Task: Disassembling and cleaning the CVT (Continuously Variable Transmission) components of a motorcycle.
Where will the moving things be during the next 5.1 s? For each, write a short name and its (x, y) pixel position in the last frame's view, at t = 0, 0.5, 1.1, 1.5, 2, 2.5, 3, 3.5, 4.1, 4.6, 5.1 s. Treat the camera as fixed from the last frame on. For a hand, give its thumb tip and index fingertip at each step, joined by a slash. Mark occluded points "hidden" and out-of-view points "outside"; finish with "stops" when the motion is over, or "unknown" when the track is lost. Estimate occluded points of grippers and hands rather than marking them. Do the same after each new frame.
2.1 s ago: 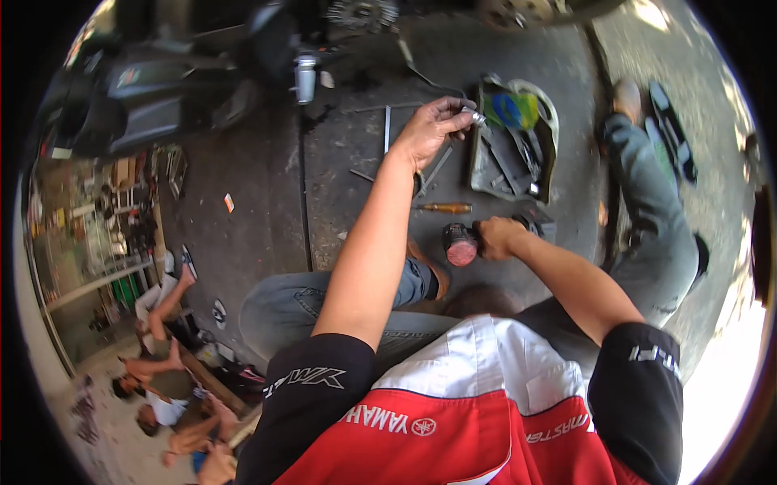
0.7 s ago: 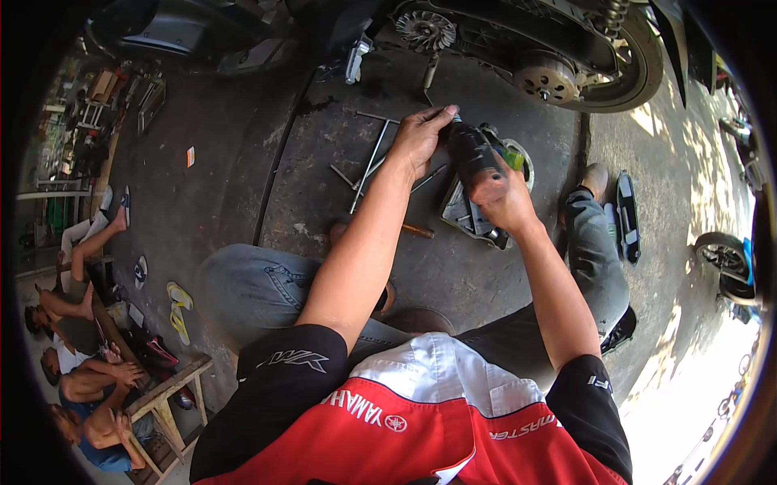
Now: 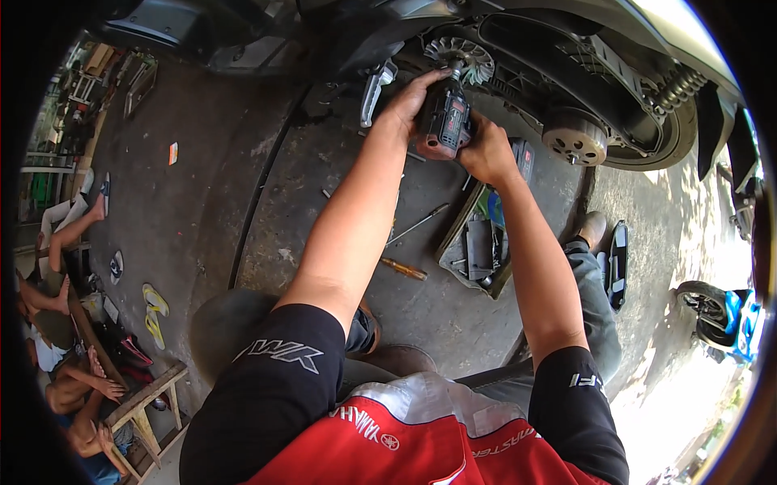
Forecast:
cordless impact wrench: (447, 121) (450, 119) (449, 120) (449, 121) (452, 122) (471, 236) (490, 299) (516, 302) (561, 317) (538, 309) (530, 303)
chrome socket: (456, 70) (462, 69) (460, 71) (459, 71) (464, 69) (490, 177) hidden hidden (564, 267) (537, 259) hidden
left hand: (450, 73)/(454, 87) (460, 67)/(468, 82) (456, 67)/(471, 82) (455, 65)/(471, 81) (455, 56)/(468, 72) (465, 72)/(472, 74) (444, 41)/(458, 47) (449, 85)/(453, 87) (491, 261)/(488, 253) (493, 282)/(492, 278) (483, 225)/(491, 227)
right hand: (452, 144)/(462, 120) (436, 140)/(455, 128) (435, 138)/(450, 127) (431, 141)/(453, 129) (461, 140)/(467, 117) (477, 255)/(485, 230) (469, 306)/(474, 299) (495, 303)/(502, 294) (544, 314)/(545, 296) (518, 315)/(524, 295) (507, 304)/(514, 300)

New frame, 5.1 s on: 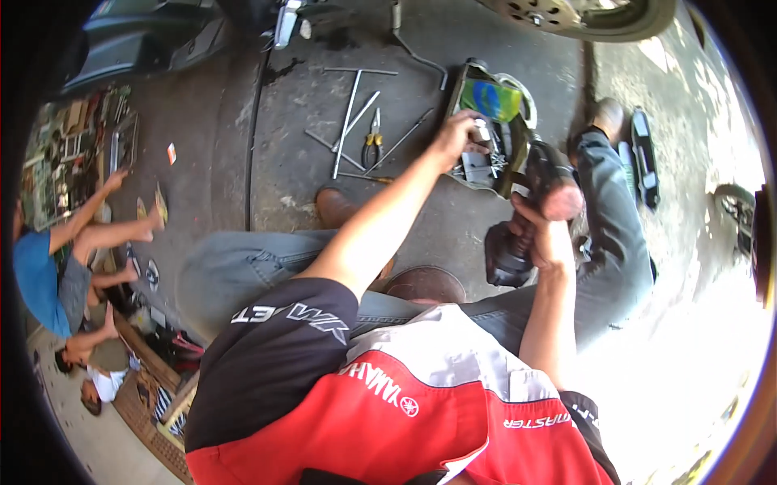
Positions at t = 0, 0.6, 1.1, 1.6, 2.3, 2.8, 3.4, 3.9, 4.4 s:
cordless impact wrench: (540, 196) (499, 199) (526, 191) (538, 162) (544, 176) (534, 139) (533, 90) (532, 86) (534, 93)
chrome socket: (481, 131) hidden hidden (488, 101) (513, 113) (525, 72) (534, 31) (534, 31) (537, 37)
left hand: (475, 124)/(486, 125) (485, 138)/(483, 157) (485, 114)/(483, 126) (487, 81)/(486, 104) (515, 91)/(519, 98) (524, 72)/(534, 91) (536, 32)/(537, 48) outside/(539, 6) outside/(536, 10)
right hand: (513, 200)/(523, 196) (481, 220)/(487, 203) (510, 192)/(511, 192) (507, 194)/(511, 171) (510, 202)/(519, 162) (522, 165)/(529, 135) (545, 112)/(546, 82) (546, 108)/(543, 85) (555, 111)/(551, 95)

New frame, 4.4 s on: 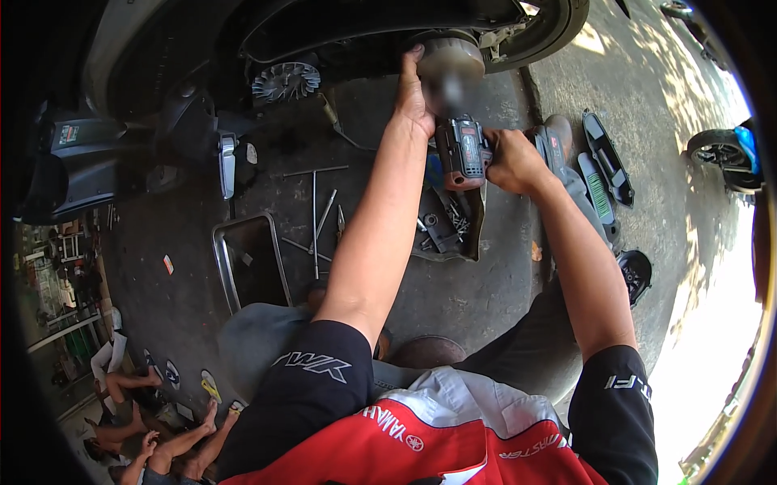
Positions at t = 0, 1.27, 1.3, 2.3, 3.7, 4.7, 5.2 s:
cordless impact wrench: (464, 153) (462, 149) (463, 150) (455, 147) (458, 148) (413, 290) (422, 300)
chrome socket: (452, 92) (443, 88) (443, 87) (437, 84) (441, 84) (397, 246) (393, 270)
left hand: (418, 46)/(445, 61) (398, 45)/(425, 50) (397, 45)/(424, 51) (386, 42)/(415, 47) (394, 40)/(410, 41) (375, 119)/(380, 124) (352, 148)/(359, 152)
right hand: (488, 164)/(482, 147) (484, 164)/(476, 143) (483, 165)/(474, 143) (472, 163)/(465, 141) (477, 159)/(467, 137) (436, 303)/(429, 266) (455, 74)/(460, 75)

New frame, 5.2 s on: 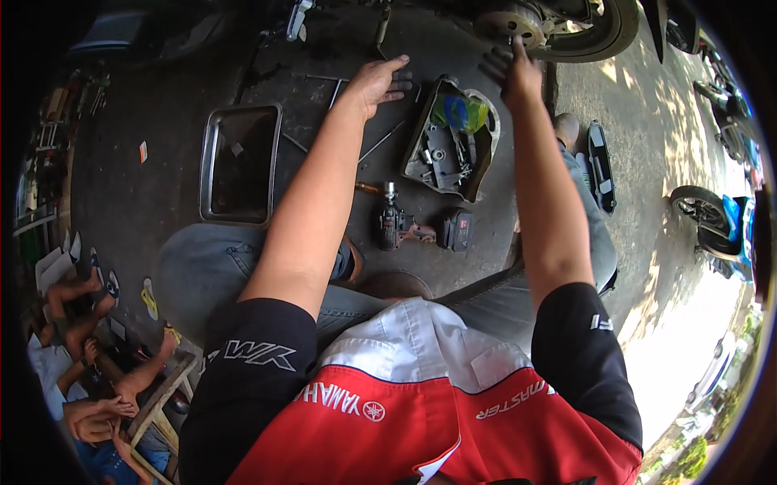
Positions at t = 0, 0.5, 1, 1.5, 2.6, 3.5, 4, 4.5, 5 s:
round steel clutch bell: (507, 25) (507, 25) (503, 34) (384, 106) (326, 96) (342, 102) (305, 114) stops
finned pulley face: outside outside outside outside outside outside outside outside (368, 24)
left hand: (407, 58)/(407, 67) (398, 91)/(397, 99) (419, 105)/(416, 113) (362, 114)/(369, 116) (316, 127)/(334, 125) (313, 131)/(322, 130) (314, 136)/(328, 143) outside/(336, 3) (378, 19)/(355, 23)
right hand: (517, 37)/(513, 43) (464, 132)/(469, 136) (513, 23)/(529, 44) (428, 103)/(411, 85) (333, 103)/(347, 84) (366, 92)/(363, 95) (414, 89)/(406, 94) (460, 118)/(452, 117) (463, 123)/(457, 122)

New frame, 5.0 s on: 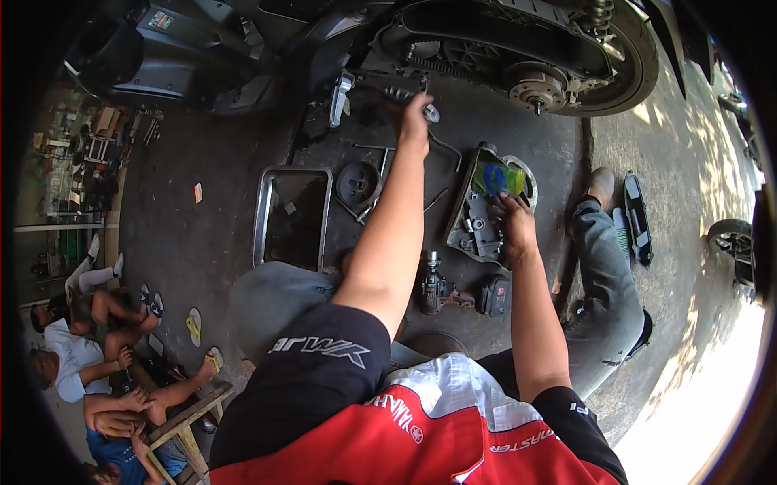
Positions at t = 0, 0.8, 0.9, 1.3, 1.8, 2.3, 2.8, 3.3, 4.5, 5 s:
finned pulley face: (410, 103) (405, 189) stops
clutch and driven pulley assembly: (537, 89) (537, 89) (537, 89) (537, 89) (537, 89) (537, 89) (540, 90) (544, 136) (407, 257) (407, 257)
black toothed drive belt: (455, 61) (455, 61) (455, 61) (455, 61) (455, 61) (455, 61) (477, 68) (499, 103) (472, 112) (440, 155)
left hand: (420, 92)/(400, 93) (415, 110)/(403, 107) (409, 78)/(401, 76) (412, 44)/(417, 50) (455, 100)/(450, 103) (472, 188)/(462, 177) (426, 59)/(396, 48) (445, 100)/(439, 86) (406, 98)/(405, 87) (398, 91)/(398, 77)
right hand: (504, 194)/(499, 192) (491, 202)/(487, 201) (491, 198)/(487, 196) (501, 201)/(497, 199) (524, 200)/(517, 198) (542, 189)/(538, 187) (566, 77)/(541, 79) (542, 131)/(546, 137) (418, 229)/(419, 215) (491, 204)/(502, 178)

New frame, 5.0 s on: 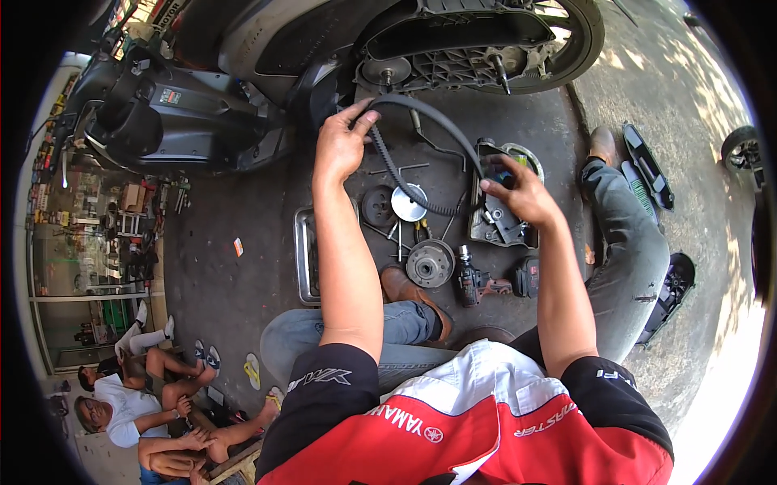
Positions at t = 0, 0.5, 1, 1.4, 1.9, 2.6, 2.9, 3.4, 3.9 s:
black toothed drive belt: (424, 154) (510, 172) outside outside outside stops
metal variator pulley: (386, 70) (386, 70) (386, 70) (386, 70) (386, 70) (385, 70) (384, 71) (388, 74) (385, 87)
left hand: (376, 114)/(375, 104) (406, 94)/(405, 79) (424, 107)/(419, 95) (425, 111)/(419, 103) (393, 87)/(401, 90) (382, 72)/(385, 78) (390, 73)/(398, 81) (391, 76)/(393, 89) (393, 89)/(406, 99)
right hand: (484, 185)/(490, 161) (557, 148)/(544, 147) outside outside (439, 107)/(440, 99) (420, 59)/(396, 65) (418, 57)/(395, 67) (417, 57)/(396, 69) (415, 69)/(397, 90)

